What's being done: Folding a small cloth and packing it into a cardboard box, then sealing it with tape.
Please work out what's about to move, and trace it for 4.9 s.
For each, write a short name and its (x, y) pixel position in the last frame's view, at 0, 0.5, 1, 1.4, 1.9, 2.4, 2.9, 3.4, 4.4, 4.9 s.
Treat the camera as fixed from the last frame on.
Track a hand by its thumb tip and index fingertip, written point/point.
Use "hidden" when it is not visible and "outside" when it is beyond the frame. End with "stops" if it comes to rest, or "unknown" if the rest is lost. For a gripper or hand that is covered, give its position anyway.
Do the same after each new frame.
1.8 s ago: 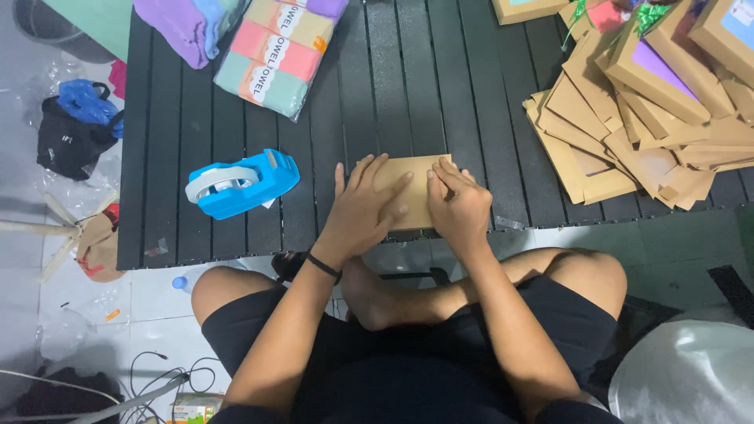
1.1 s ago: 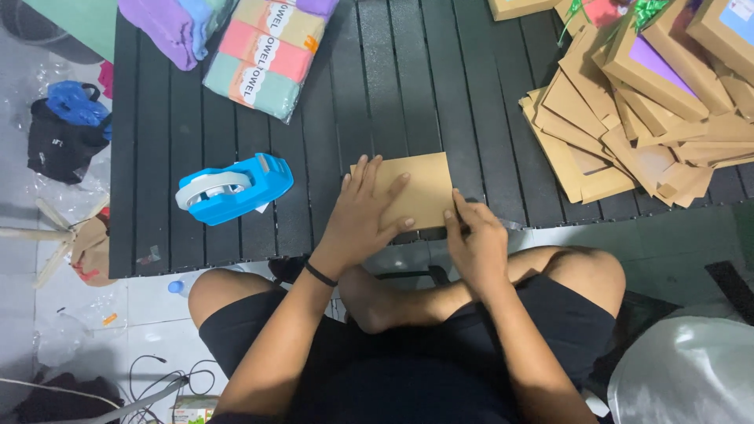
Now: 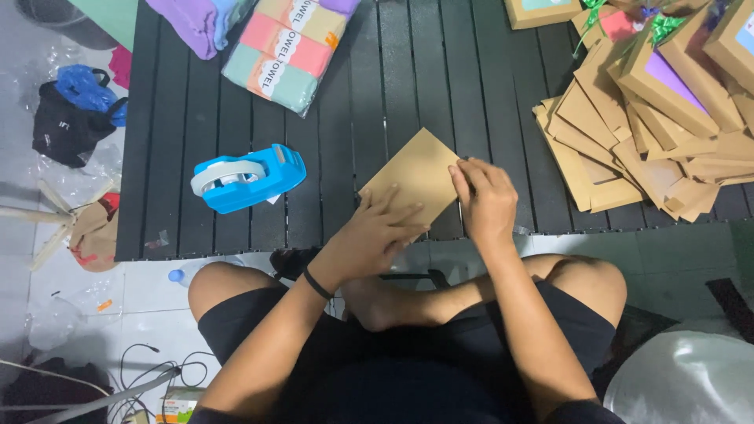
brown cardboard box: (412, 185) (406, 161) stops
blue tape dispenser: (249, 178) (249, 178) (249, 178) (249, 178) (249, 177) (235, 169) stops
left hand: (404, 244)/(426, 231) (420, 214)/(426, 200) (384, 202)/(389, 195) (367, 205)/(359, 191) (237, 208)/(228, 156) (233, 193)/(205, 163) (253, 191)/(206, 137) (297, 212)/(289, 192) (332, 203)/(325, 190) (366, 196)/(353, 171)
right hand: (450, 170)/(461, 163) (432, 211)/(427, 199) (441, 207)/(430, 206) (424, 206)/(427, 203) (422, 206)/(425, 207) (422, 206)/(426, 207) (424, 207)/(426, 205) (422, 205)/(425, 204) (423, 209)/(422, 197) (424, 206)/(425, 195)

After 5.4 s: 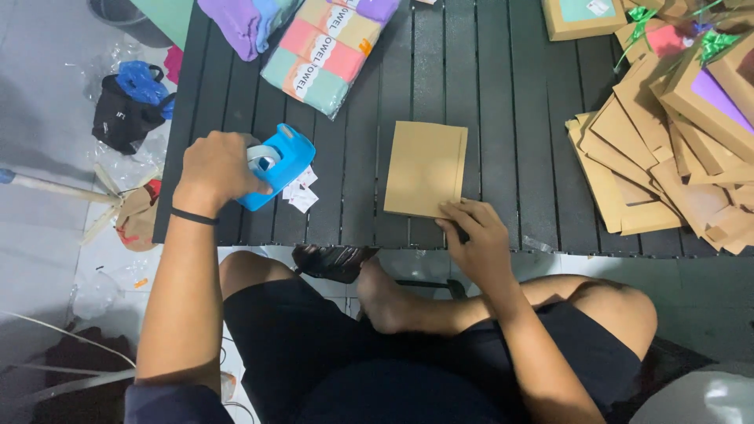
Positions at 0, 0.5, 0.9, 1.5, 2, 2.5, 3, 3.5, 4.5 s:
brown cardboard box: (425, 170) (425, 170) (425, 170) (417, 173) (434, 167) (437, 169) stops
blue tape dispenser: (267, 166) (275, 175) (275, 181) stops
left hand: (265, 191)/(252, 154) (264, 196)/(263, 140) (271, 208)/(270, 131) (460, 230)/(453, 209) (400, 214)/(407, 211) (395, 200)/(386, 191) (393, 190)/(391, 166) (405, 179)/(406, 155) (399, 202)/(395, 197)
right hand: (436, 219)/(440, 206) (437, 219)/(442, 207) (440, 219)/(444, 207) (455, 234)/(454, 204) (475, 190)/(473, 179) (478, 193)/(490, 181) (472, 177)/(466, 145) (454, 181)/(463, 159) (327, 156)/(335, 155)

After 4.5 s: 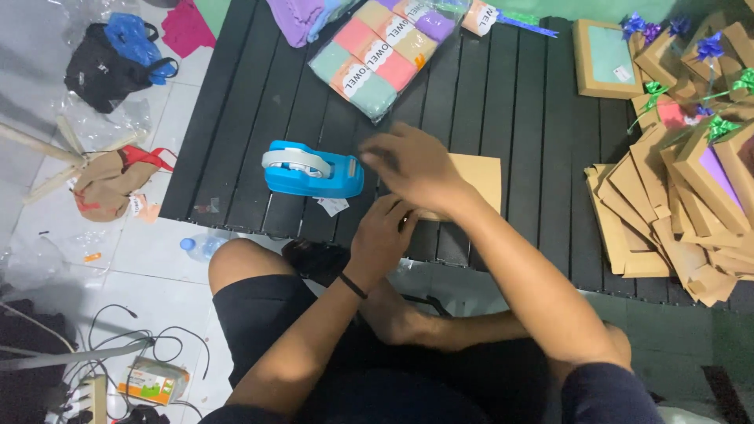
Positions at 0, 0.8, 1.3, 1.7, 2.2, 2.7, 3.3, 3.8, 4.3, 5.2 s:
brown cardboard box: (455, 187) (457, 188) (456, 186) (456, 187) (457, 186) (457, 185) (460, 187) (466, 186) (471, 191) (473, 190)
left hand: (419, 211)/(414, 206) (420, 211)/(416, 207) (417, 209)/(415, 206) (417, 210)/(415, 206) (416, 210)/(414, 206) (417, 209)/(414, 207) (418, 211)/(416, 206) (431, 214)/(425, 205) (435, 230)/(433, 215) (439, 230)/(439, 209)
right hand: (370, 153)/(371, 153) (347, 161)/(342, 158) (354, 153)/(353, 120) (362, 146)/(367, 121) (359, 160)/(367, 129) (360, 159)/(368, 133) (375, 151)/(383, 133) (449, 218)/(461, 197) (455, 233)/(470, 216) (457, 230)/(477, 223)

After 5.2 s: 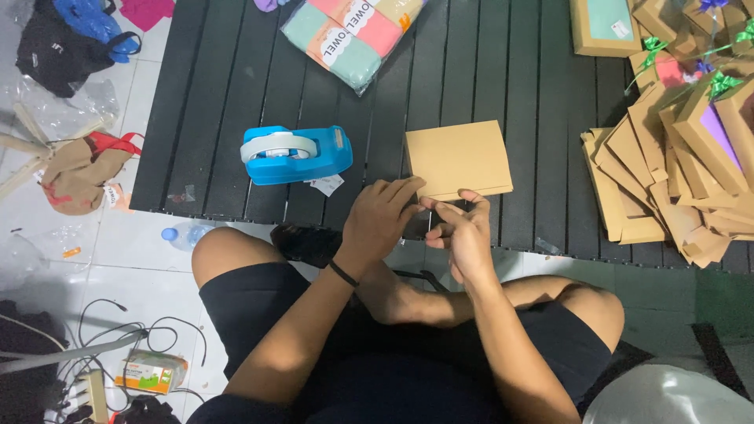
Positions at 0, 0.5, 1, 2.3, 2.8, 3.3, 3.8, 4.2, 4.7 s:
left hand: (424, 206)/(423, 184) (423, 205)/(425, 191) (425, 205)/(422, 189) (427, 191)/(426, 186) stops
right hand: (444, 205)/(463, 195) (444, 199)/(460, 200) (440, 201)/(455, 202) (446, 203)/(462, 192) (443, 202)/(463, 192) (449, 199)/(456, 203) (457, 198)/(456, 208) (457, 200)/(459, 211) (443, 219)/(433, 204)

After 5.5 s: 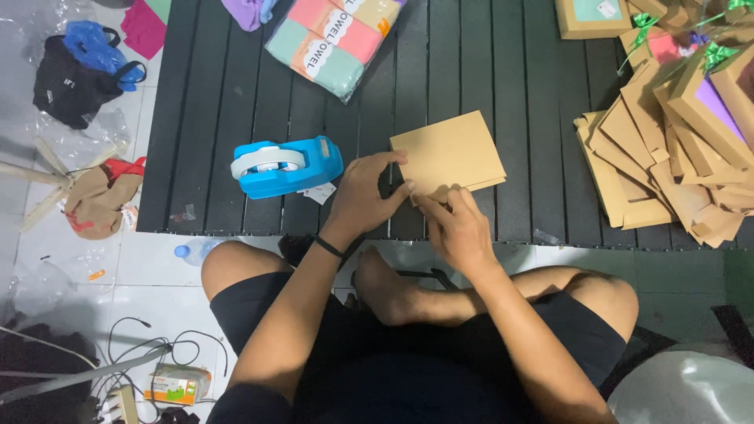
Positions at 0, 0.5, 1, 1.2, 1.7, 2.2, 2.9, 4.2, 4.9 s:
left hand: (409, 186)/(405, 161) (413, 187)/(409, 166) (414, 186)/(404, 153) (404, 182)/(404, 161) (356, 149)/(350, 151) (303, 139)/(304, 153) (294, 135)/(300, 147) (426, 198)/(426, 175) (458, 180)/(462, 174)
right hand: (425, 204)/(419, 201) (446, 197)/(462, 184) (471, 189)/(500, 170) (474, 187)/(493, 175) (473, 185)/(481, 182) (484, 169)/(493, 163) (317, 138)/(319, 142) (491, 163)/(487, 162) (480, 181)/(478, 185)

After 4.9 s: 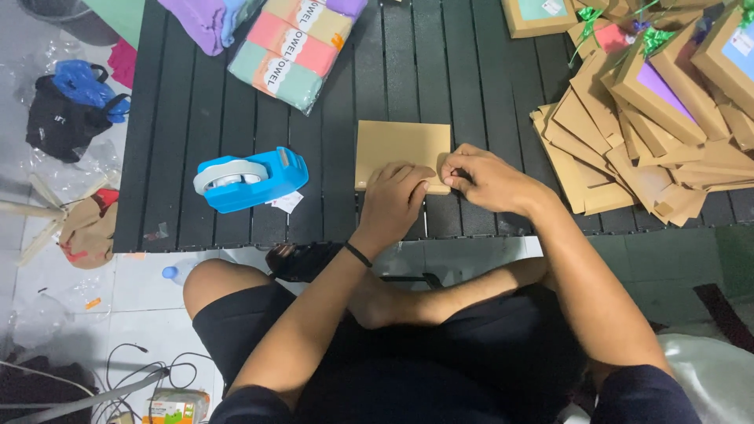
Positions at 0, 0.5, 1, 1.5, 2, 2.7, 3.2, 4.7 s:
left hand: (427, 181)/(433, 176) (424, 185)/(438, 183) (423, 186)/(438, 188) (427, 181)/(429, 174) (269, 133)/(267, 140) (264, 151)/(277, 162) (267, 146)/(277, 161) (289, 180)/(287, 145)
right hand: (450, 180)/(450, 184) (446, 183)/(452, 183) (449, 179)/(451, 161) (446, 179)/(462, 149) (471, 152)/(483, 145) (298, 147)/(304, 154) (278, 148)/(291, 150) (308, 151)/(308, 158)

